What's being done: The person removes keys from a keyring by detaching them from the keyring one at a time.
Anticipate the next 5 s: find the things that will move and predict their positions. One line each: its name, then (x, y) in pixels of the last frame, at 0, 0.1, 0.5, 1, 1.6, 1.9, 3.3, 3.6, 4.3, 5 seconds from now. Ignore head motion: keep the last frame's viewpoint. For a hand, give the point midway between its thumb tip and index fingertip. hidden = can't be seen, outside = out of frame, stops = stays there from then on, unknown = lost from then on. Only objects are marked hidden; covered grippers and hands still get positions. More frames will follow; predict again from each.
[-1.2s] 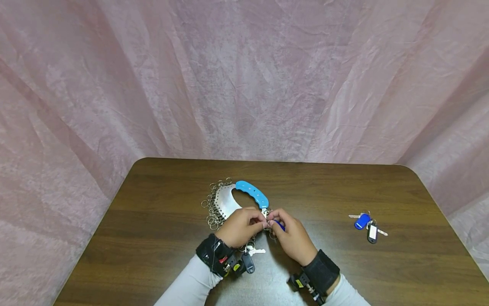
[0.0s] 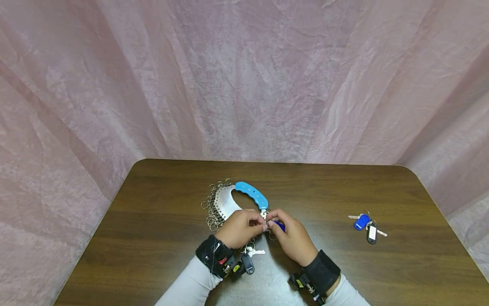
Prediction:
key with long blue tag: (277, 226) (277, 226) (278, 226) (277, 227) (278, 226) (277, 226) (277, 227) (278, 226) (283, 226) (297, 225)
right hand: (265, 220) (265, 221) (265, 221) (264, 221) (265, 221) (264, 222) (263, 222) (263, 223) (270, 223) (282, 219)

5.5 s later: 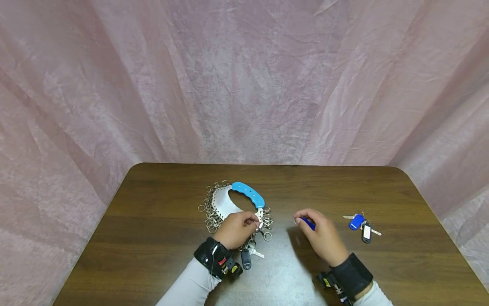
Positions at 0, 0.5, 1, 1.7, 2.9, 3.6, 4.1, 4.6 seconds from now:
key with long blue tag: (308, 224) (324, 223) (340, 224) (362, 225) (386, 226) (388, 226) (386, 227) (383, 229)
right hand: (293, 218) (308, 217) (323, 217) (344, 218) (370, 219) (374, 222) (373, 225) (371, 226)

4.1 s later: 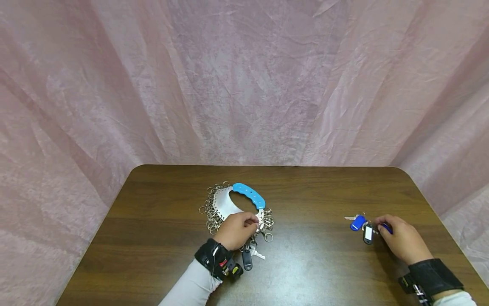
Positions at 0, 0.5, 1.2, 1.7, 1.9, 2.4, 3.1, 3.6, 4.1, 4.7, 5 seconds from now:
key with long blue tag: (387, 228) (384, 230) (384, 234) (383, 236) (384, 241) stops
right hand: (374, 225) (372, 227) (373, 228) (372, 230) (372, 229) (360, 223) (329, 227) (302, 238) (281, 250) (258, 260) (250, 260)

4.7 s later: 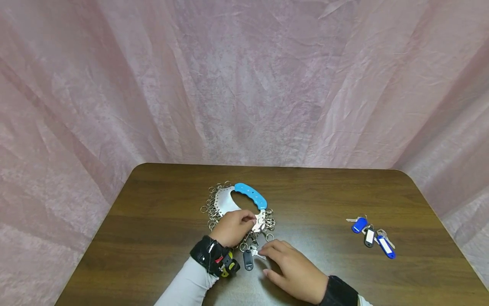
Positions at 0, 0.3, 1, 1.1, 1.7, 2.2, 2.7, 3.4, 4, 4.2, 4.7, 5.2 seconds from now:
silver key with dark gray tag: (249, 258) (249, 258) (248, 260) (248, 260) (252, 255) (254, 253) (258, 250) (263, 246) (269, 242) (271, 239) (272, 233) (273, 230)
left hand: (254, 220) (254, 220) (252, 219) (252, 219) (251, 219) (252, 220) (252, 220) (253, 221) (254, 227) (255, 229) (258, 234) (259, 235)
right hand: (259, 260) (252, 260) (245, 259) (244, 259) (247, 257) (251, 253) (256, 251) (261, 249) (263, 240) (264, 237) (265, 232) (265, 229)

